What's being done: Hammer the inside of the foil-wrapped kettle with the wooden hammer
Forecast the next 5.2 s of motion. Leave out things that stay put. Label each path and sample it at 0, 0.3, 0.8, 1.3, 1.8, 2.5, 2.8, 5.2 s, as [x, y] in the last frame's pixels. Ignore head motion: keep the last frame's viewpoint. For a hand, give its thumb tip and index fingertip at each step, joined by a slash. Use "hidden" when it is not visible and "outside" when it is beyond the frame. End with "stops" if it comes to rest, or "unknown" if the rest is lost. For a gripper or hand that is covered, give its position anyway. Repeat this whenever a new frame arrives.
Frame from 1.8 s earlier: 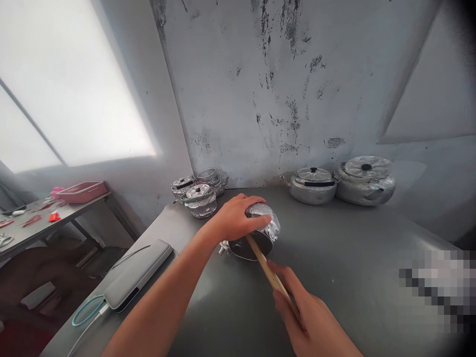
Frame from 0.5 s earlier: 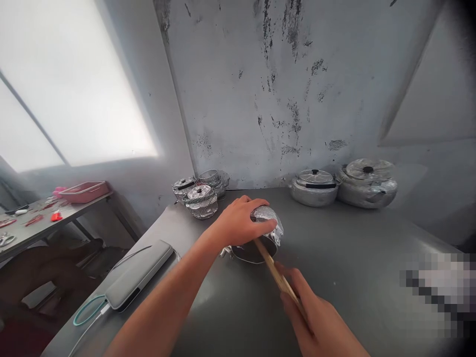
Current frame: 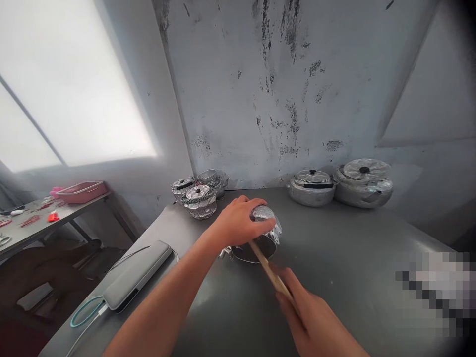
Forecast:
right hand: [283, 288]/[268, 274] [281, 292]/[268, 279] [283, 288]/[269, 275] [282, 290]/[267, 278] [283, 291]/[270, 276] [281, 291]/[268, 279] [283, 291]/[271, 276] [282, 292]/[272, 282]

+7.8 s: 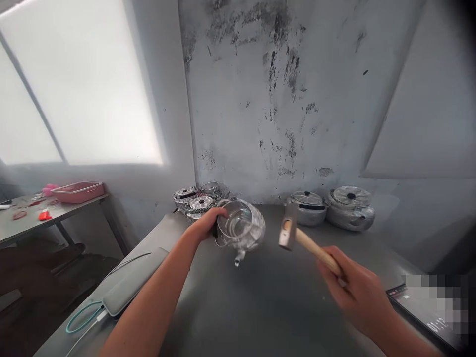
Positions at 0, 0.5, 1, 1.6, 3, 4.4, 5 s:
foil-wrapped kettle: [242, 226] [245, 222] [249, 218] [254, 250] [258, 252] stops
wooden-handled hammer: [311, 246] [330, 290] [322, 304] [303, 304] [289, 282] [274, 286] [273, 284]
right hand: [318, 265]/[321, 272] [321, 268]/[344, 292] [314, 274]/[336, 298] [301, 281]/[328, 304] [302, 294]/[321, 315] [281, 305]/[266, 267] [279, 306]/[264, 269]

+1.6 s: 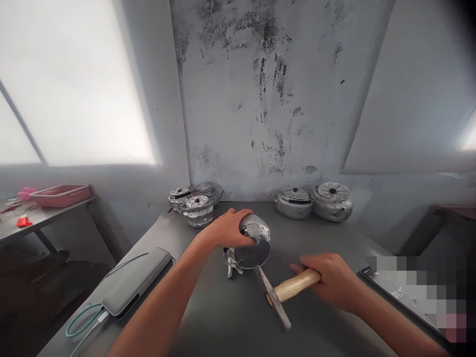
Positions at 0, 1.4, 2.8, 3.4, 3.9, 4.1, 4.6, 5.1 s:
wooden-handled hammer: [295, 287] [282, 269] [269, 272] [268, 271] [266, 274] [270, 272] stops
left hand: [257, 245]/[254, 213] [262, 224]/[264, 218] [268, 240]/[264, 216] [267, 238]/[263, 216] [267, 237]/[263, 216] [267, 237]/[263, 215] [263, 233]/[260, 214] [267, 236]/[259, 213]
right hand: [292, 267]/[315, 284] [294, 278]/[309, 294] [276, 288]/[262, 257] [274, 289]/[260, 259] [274, 285]/[260, 264] [277, 282]/[266, 277] [283, 283]/[270, 272] [280, 286]/[268, 280]

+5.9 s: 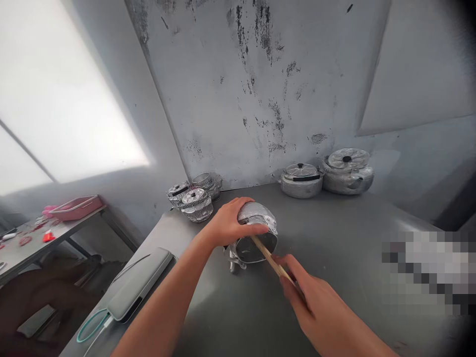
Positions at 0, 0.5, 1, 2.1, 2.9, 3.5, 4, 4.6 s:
wooden-handled hammer: [272, 263] [270, 263] [270, 261] [265, 264] [262, 266] [264, 280] [270, 282] [266, 279]
left hand: [267, 227]/[256, 202] [267, 226]/[256, 202] [268, 227]/[256, 202] [262, 224]/[255, 202] [256, 227]/[253, 203] stops
right hand: [281, 276]/[277, 289] [278, 275]/[273, 282] [279, 275]/[272, 277] [276, 274]/[269, 281] [270, 273]/[264, 278] [263, 281]/[258, 266] [265, 285]/[257, 276] [262, 282]/[252, 273]

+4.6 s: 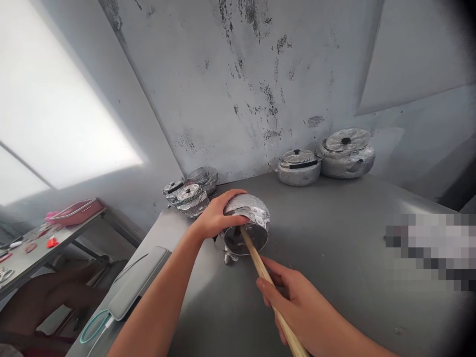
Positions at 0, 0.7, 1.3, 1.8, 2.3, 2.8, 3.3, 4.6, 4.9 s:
wooden-handled hammer: [263, 272] [263, 269] [263, 269] [260, 268] [263, 265] [266, 265] [274, 259] [269, 264] [267, 264]
right hand: [258, 275]/[248, 265] [260, 271]/[252, 276] [259, 273]/[257, 287] [260, 275]/[259, 291] [261, 271]/[252, 275] [264, 269]/[257, 279] [275, 268]/[265, 267] [266, 271]/[262, 279] [265, 271]/[262, 285]

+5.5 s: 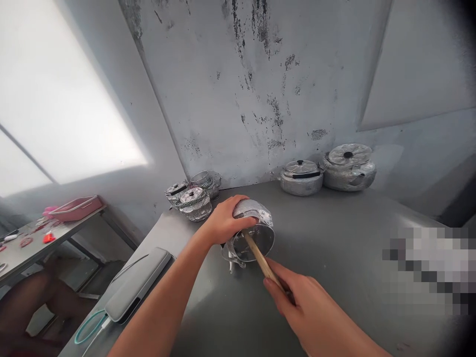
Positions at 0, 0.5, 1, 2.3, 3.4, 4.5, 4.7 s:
right hand: [264, 273]/[263, 289] [263, 272]/[262, 291] [264, 276]/[256, 255] [268, 282]/[252, 250] [263, 276]/[255, 247] [264, 281]/[250, 244] [263, 280]/[251, 244]

